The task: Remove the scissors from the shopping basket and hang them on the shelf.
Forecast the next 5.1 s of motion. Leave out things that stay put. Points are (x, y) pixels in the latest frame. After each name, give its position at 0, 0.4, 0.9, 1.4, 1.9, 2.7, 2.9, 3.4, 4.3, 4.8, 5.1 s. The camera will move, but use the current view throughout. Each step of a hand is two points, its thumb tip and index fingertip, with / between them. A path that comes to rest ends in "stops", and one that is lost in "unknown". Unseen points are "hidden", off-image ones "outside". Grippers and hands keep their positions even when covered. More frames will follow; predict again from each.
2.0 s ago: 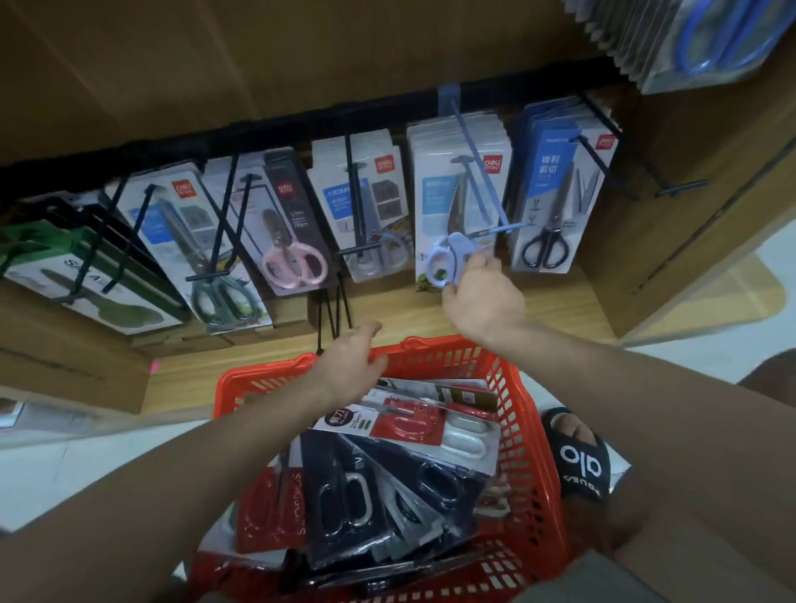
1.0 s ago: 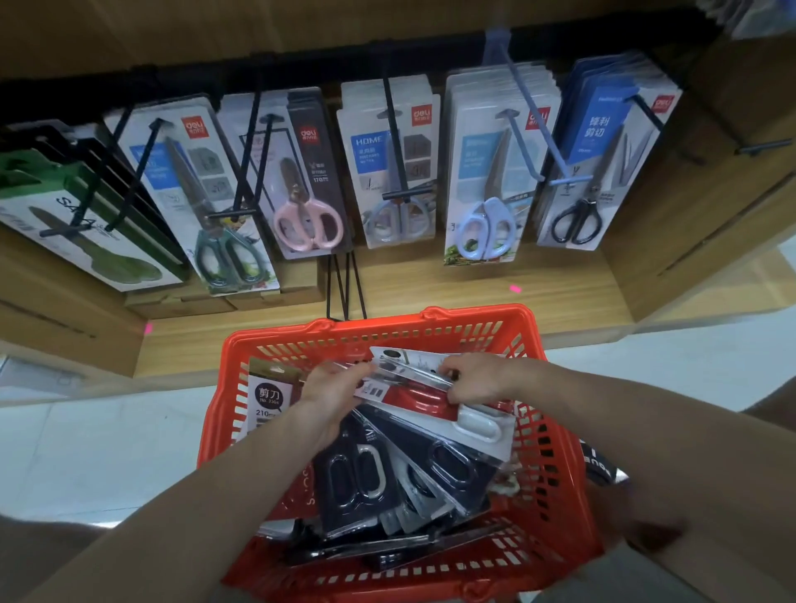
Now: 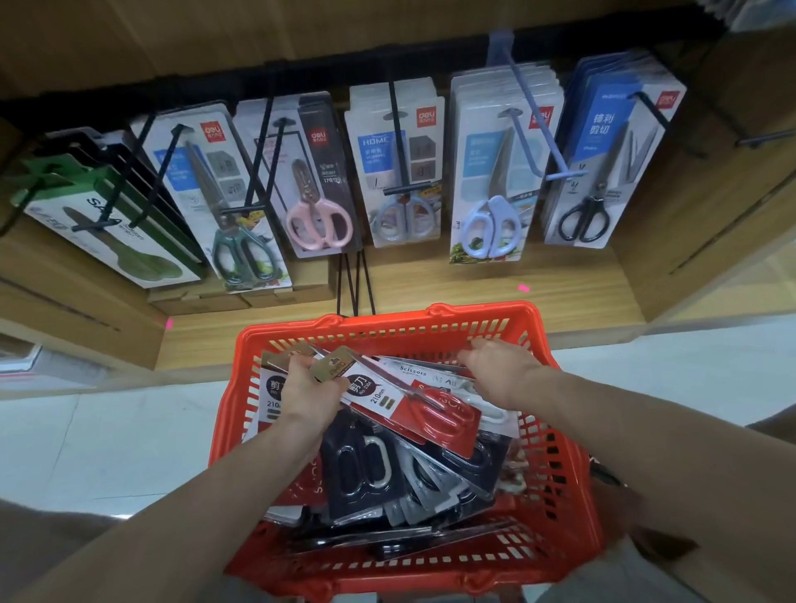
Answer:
red-handled scissors pack: (404, 402) (389, 420) (349, 429) (327, 414) (371, 402) (236, 457) (128, 494) outside outside outside outside
red-handled scissors pack: hidden (285, 349) (274, 294) (284, 288) (312, 306) (72, 339) outside outside outside outside outside
red-handled scissors pack: (281, 429) (281, 429) (281, 429) (281, 429) (277, 438) (129, 524) (2, 538) outside outside outside outside
left hand: (345, 383)/(327, 367) (331, 376)/(321, 356) (309, 357)/(307, 316) (311, 367)/(315, 367) (290, 436)/(272, 426) (184, 395)/(188, 422) (68, 400)/(89, 435) outside outside outside outside
right hand: (478, 377)/(461, 355) (481, 369)/(458, 361) (351, 389)/(336, 373) (338, 365)/(329, 364) (366, 361)/(361, 361) (239, 388)/(235, 398) (142, 405)/(147, 415) outside outside outside outside

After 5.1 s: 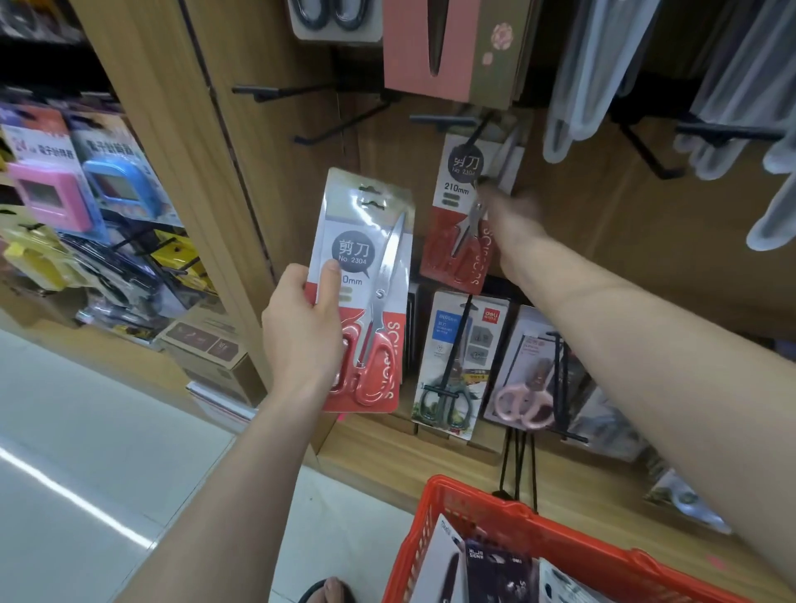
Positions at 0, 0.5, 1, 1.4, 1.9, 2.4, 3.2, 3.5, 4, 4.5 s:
red-handled scissors pack: (469, 205) (481, 185) (481, 185) hidden hidden hidden hidden hidden hidden hidden
red-handled scissors pack: (362, 295) (397, 303) (447, 300) (455, 290) (459, 233) (469, 201) (511, 154) (511, 154) hidden hidden
red-handled scissors pack: (333, 224) (352, 235) (354, 282) (352, 284) (345, 294) (374, 292) (412, 286) (427, 267) (438, 256) (471, 209)
left hand: (330, 256)/(324, 298) (362, 251)/(359, 287) (329, 254)/(331, 301) (325, 256)/(327, 299) (311, 267)/(313, 304) (349, 266)/(342, 297) (319, 246)/(270, 233) (301, 253)/(197, 224) (317, 262)/(207, 240) (317, 261)/(208, 245)
right hand: (476, 180)/(482, 193) (403, 272)/(412, 266) (452, 286)/(452, 258) (463, 270)/(462, 247) (466, 208)/(476, 199) (459, 211)/(480, 220) (422, 295)/(416, 265) (432, 273)/(431, 248) (445, 254)/(441, 239) (481, 196)/(492, 207)

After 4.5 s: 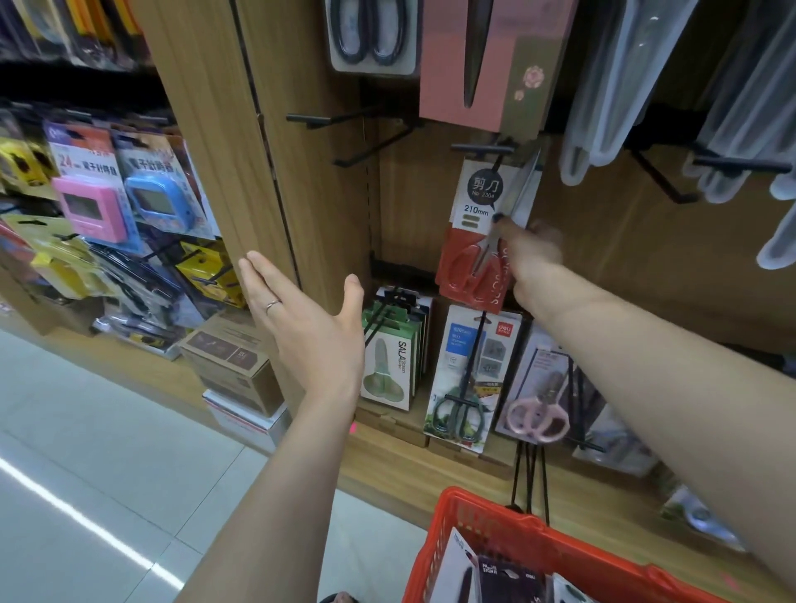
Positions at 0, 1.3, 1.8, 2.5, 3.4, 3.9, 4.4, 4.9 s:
red-handled scissors pack: (489, 226) (527, 311) stops
left hand: (346, 273)/(245, 257) outside outside (616, 596)/outside outside outside (499, 598)/outside outside
right hand: (498, 214)/(509, 225) (756, 524)/(744, 492) outside outside outside outside outside outside

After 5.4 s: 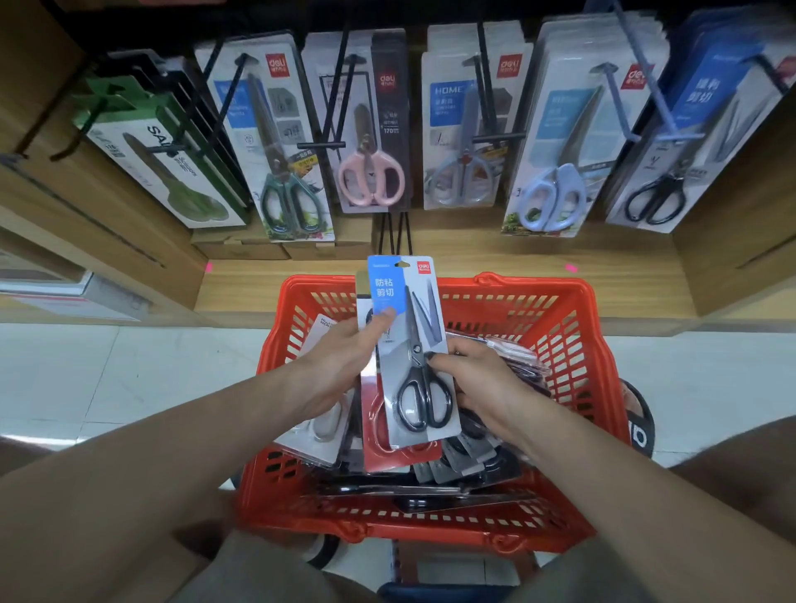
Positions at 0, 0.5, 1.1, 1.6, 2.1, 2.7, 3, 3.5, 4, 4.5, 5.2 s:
red-handled scissors pack: (379, 398) (414, 406) (439, 399) (447, 401) (434, 394) (417, 430) (414, 383) (315, 335) outside outside outside
black scissors on blue-white card: (413, 351) (434, 356) (451, 347) (457, 346) (445, 325) (405, 327) (362, 294) (232, 282) outside outside outside
white scissors on white card: (318, 400) (318, 400) (317, 394) (366, 398) (379, 362) (345, 382) (314, 375) (198, 385) outside outside outside
left hand: (391, 311)/(403, 322) (388, 329)/(378, 355) (337, 397)/(308, 351) (357, 371)/(351, 377) (368, 329)/(382, 329) (385, 285)/(386, 290) (323, 247)/(342, 255) (145, 251)/(192, 247) outside outside outside
right hand: (429, 364)/(420, 356) (446, 365)/(433, 352) (464, 359)/(453, 350) (470, 357)/(461, 349) (461, 337)/(448, 331) (421, 332)/(422, 331) (405, 289)/(402, 300) (351, 256)/(328, 239) outside outside outside

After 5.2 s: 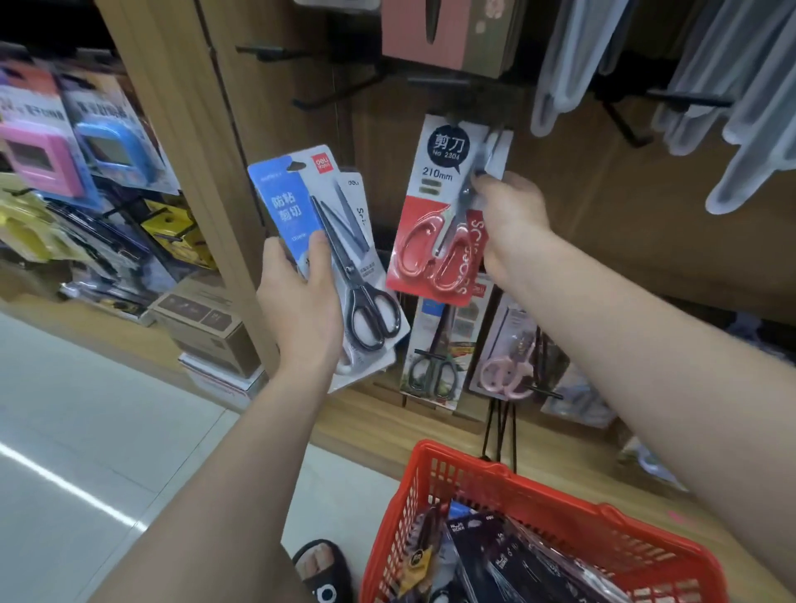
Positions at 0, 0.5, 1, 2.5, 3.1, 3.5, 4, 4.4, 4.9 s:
red-handled scissors pack: (448, 209) (465, 179) (461, 185) stops
black scissors on blue-white card: (330, 255) (398, 262) (594, 363) outside outside (747, 216) outside outside outside
white scissors on white card: (354, 286) (415, 290) (522, 382) (643, 356) (600, 363) (656, 377) (729, 380) outside outside
left hand: (311, 235)/(316, 251) (376, 229)/(369, 262) (546, 306)/(542, 308) (673, 267)/(606, 315) (607, 266)/(548, 317) (683, 272)/(608, 310) (743, 273)/(686, 328) outside outside
right hand: (471, 182)/(468, 181) (483, 174)/(501, 191) (595, 331)/(583, 338) outside (790, 267)/(778, 257) (732, 221)/(756, 220) (786, 267)/(748, 278) outside outside

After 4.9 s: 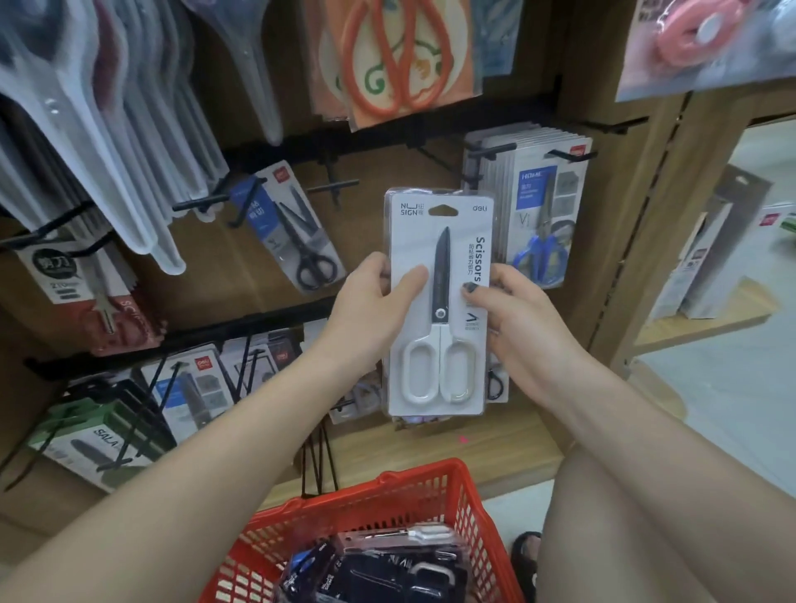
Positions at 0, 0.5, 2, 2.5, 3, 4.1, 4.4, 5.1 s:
white scissors on white card: (438, 303) (458, 289) (442, 248) (422, 223) (417, 212) (415, 274) (415, 274) hidden
scissors pack with dark card: (392, 579) (392, 579) (392, 579) hidden hidden (395, 584) (401, 593) (400, 598)
left hand: (418, 264)/(406, 285) (439, 257)/(439, 261) (424, 228)/(420, 244) (408, 201)/(400, 200) (405, 192)/(392, 198) outside/(303, 585) (343, 600)/(305, 593) (342, 576)/(312, 573)
right hand: (465, 289)/(459, 275) (500, 273)/(492, 256) (525, 250)/(501, 206) (511, 252)/(486, 195) (512, 260)/(491, 198) (409, 571)/(401, 543) (382, 578)/(383, 531) (376, 568)/(382, 531)

